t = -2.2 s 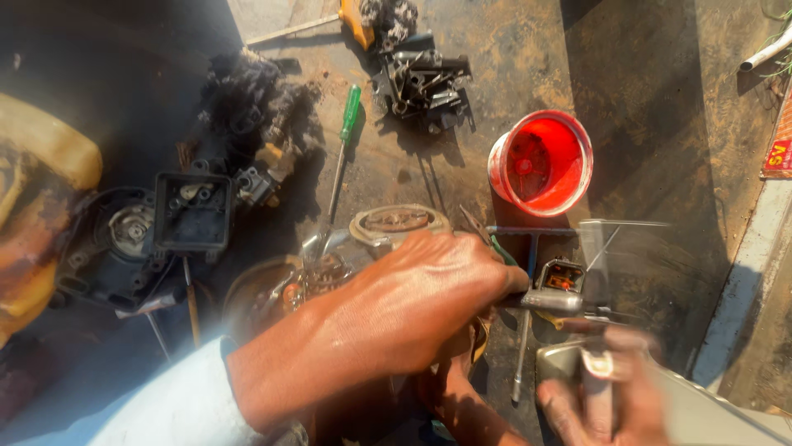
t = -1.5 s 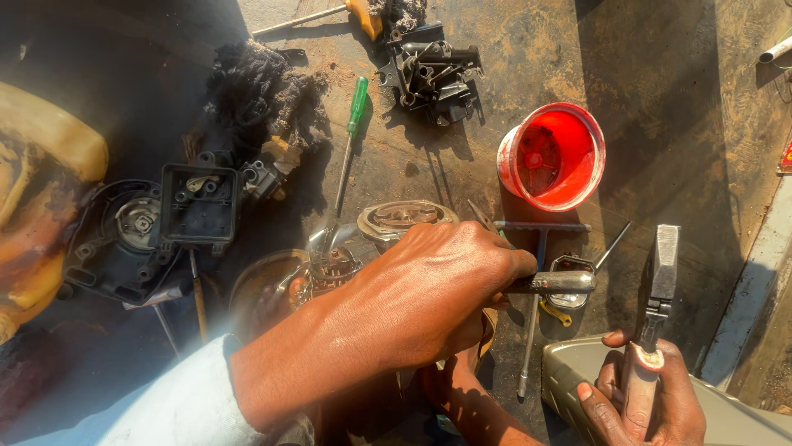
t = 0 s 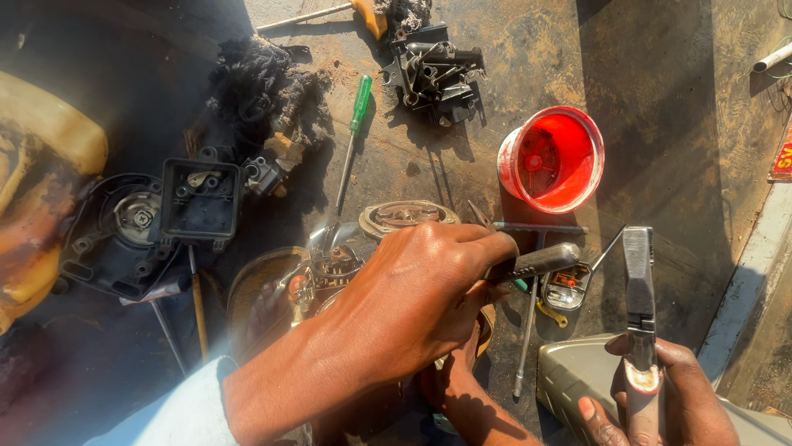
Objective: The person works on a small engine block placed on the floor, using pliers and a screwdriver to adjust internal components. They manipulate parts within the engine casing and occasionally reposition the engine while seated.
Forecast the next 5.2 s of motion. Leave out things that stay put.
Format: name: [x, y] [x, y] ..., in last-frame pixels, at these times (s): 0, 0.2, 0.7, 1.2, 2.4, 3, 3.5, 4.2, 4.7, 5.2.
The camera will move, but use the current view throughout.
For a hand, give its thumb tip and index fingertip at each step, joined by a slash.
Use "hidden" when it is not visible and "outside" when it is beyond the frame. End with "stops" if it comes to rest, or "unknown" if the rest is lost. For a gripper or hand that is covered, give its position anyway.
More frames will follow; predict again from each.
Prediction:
pliers with pale pink handles: [641, 337] [627, 339] [617, 339] hidden [522, 348] [498, 342] stops
short steel rod tool: [532, 263] [526, 260] [508, 241] [517, 253] [298, 244] [207, 362] [211, 361] [203, 382] stops
teal T-handle screwdriver: hidden hidden hidden hidden hidden hidden [625, 391] [541, 379] [538, 381] [518, 385]
left hand: [483, 300]/[500, 270] [469, 300]/[507, 257] [460, 297]/[489, 257] [471, 290]/[505, 253] [304, 289]/[301, 258] [231, 374]/[198, 358] [235, 362]/[215, 356] [406, 370]/[392, 262] [408, 368]/[394, 262] [409, 373]/[389, 256]
right hand: [591, 393]/[628, 351] [586, 394]/[622, 352] [588, 388]/[617, 346] [670, 369]/[687, 329] [503, 379]/[531, 341] [470, 298]/[425, 296] [596, 387]/[592, 378] [532, 387]/[526, 381] [533, 387]/[524, 380] [511, 390]/[493, 348]

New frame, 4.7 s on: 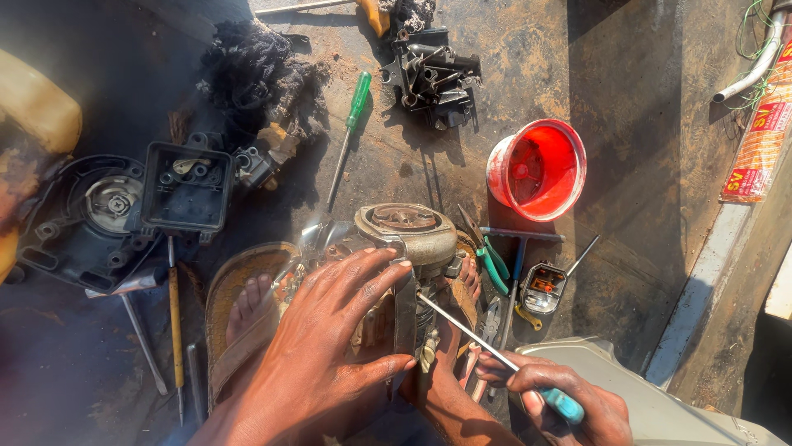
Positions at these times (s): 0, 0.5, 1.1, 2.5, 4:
teal T-handle screwdriver: [530, 382] [511, 385] [455, 327] [498, 406] [500, 398]
left hand: [412, 368]/[402, 263] [412, 373]/[399, 258] [412, 375]/[394, 251] [429, 389]/[479, 356] [432, 382]/[479, 351]
right hand: [525, 387]/[515, 380] [504, 390]/[488, 349] [528, 390]/[489, 352] [573, 433]/[605, 428] [560, 438]/[568, 405]

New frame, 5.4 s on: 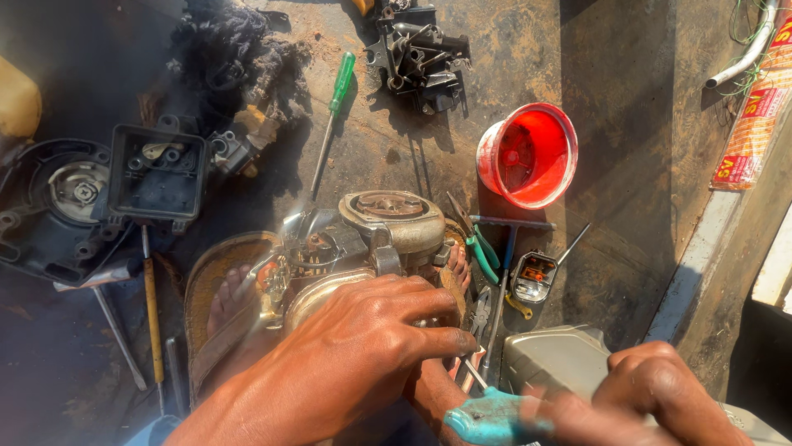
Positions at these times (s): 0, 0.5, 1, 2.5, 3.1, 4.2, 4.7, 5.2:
teal T-handle screwdriver: [485, 394] [490, 400] [493, 403] [534, 403] [585, 387] [437, 413] [409, 433] outside
small metal engine block: [361, 264] [361, 264] [361, 264] [361, 264] [361, 264] [361, 287] [347, 293] [323, 304]
left hand: [418, 378]/[468, 343] [417, 383]/[468, 349] [417, 385]/[469, 351] [412, 318]/[405, 289] [440, 319]/[438, 305] [430, 261]/[407, 241] [419, 282]/[393, 227] [395, 292]/[371, 229]
right hand: [538, 408]/[553, 382] [546, 405]/[584, 411] [550, 394]/[590, 404] [493, 378]/[490, 363] [564, 397]/[550, 387] outside/[437, 430] outside/[427, 433] outside

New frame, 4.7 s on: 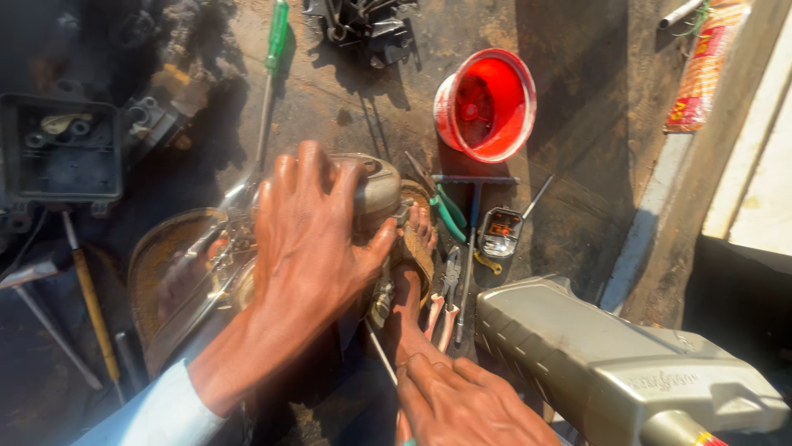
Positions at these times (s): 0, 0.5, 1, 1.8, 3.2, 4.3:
teal T-handle screwdriver: [391, 375] outside [382, 438] [371, 410] outside hidden
small metal engine block: [316, 248] [291, 260] [303, 267] [306, 279] outside hidden
left hand: [387, 227]/[354, 173] [362, 238]/[331, 176] [375, 241]/[346, 178] [385, 257]/[366, 195] [326, 415]/[224, 319] unknown
right hand: [410, 418]/[408, 374] outside/[352, 415] outside outside outside outside

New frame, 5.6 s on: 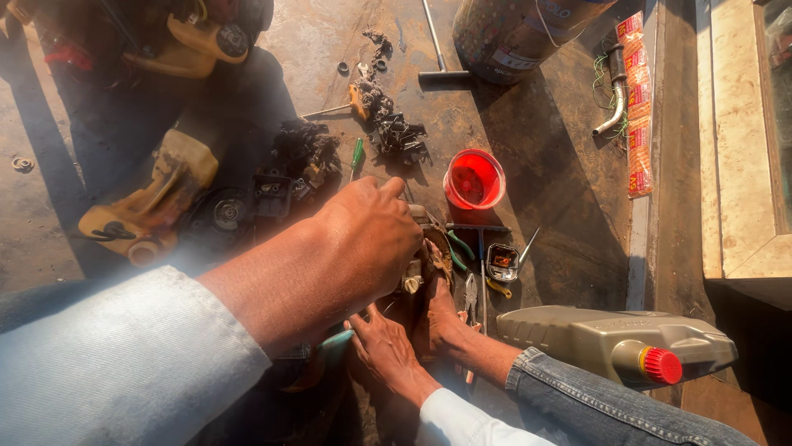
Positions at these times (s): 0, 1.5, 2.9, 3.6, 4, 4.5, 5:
teal T-handle screwdriver: [339, 338] [408, 312] [463, 219] [548, 213] [571, 226] [539, 181] [555, 163]
small metal engine block: [408, 248] [401, 245] [395, 241] [415, 261] [406, 199] [390, 205] [386, 201]
black slotted plastic engine cover: hidden hidden [435, 263] [477, 218] [524, 211] [518, 185] [517, 200]
left hand: [388, 276]/[386, 249] [383, 303]/[398, 269] [408, 269]/[418, 264] [420, 233]/[437, 215] [393, 246]/[407, 225] [375, 242]/[364, 236] [368, 239]/[362, 230]
right hand: [330, 316]/[328, 290] [379, 280]/[375, 263] [443, 248]/[439, 254] [515, 214]/[518, 220] [546, 206]/[548, 210] [531, 162]/[535, 174] [558, 142]/[555, 138]

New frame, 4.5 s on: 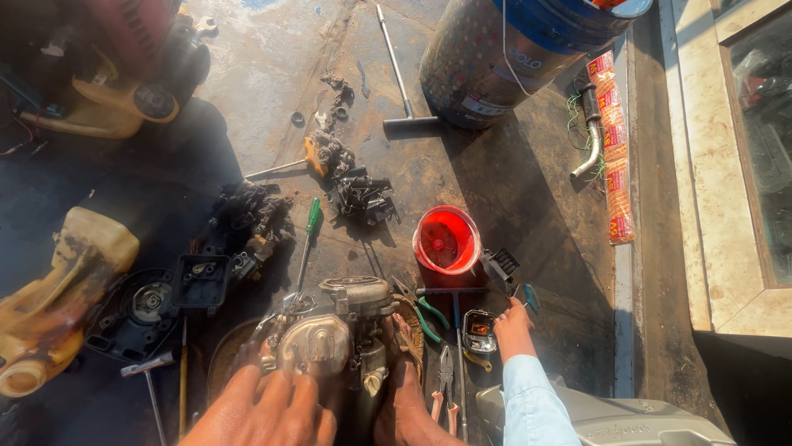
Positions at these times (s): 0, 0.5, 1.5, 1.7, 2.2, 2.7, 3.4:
teal T-handle screwdriver: [527, 299] [550, 307] outside outside outside [303, 441] [307, 414]
small metal engine block: [337, 337] [315, 376] [294, 414] [275, 439] outside outside outside
left hand: [306, 425]/[291, 414] outside/[275, 445] [247, 425]/[272, 377] outside/[264, 359] outside/[229, 369] outside/[193, 373] outside/[133, 366]
right hand: [516, 272]/[522, 289] [554, 278]/[549, 273] outside outside outside outside/[297, 438] [306, 438]/[315, 421]

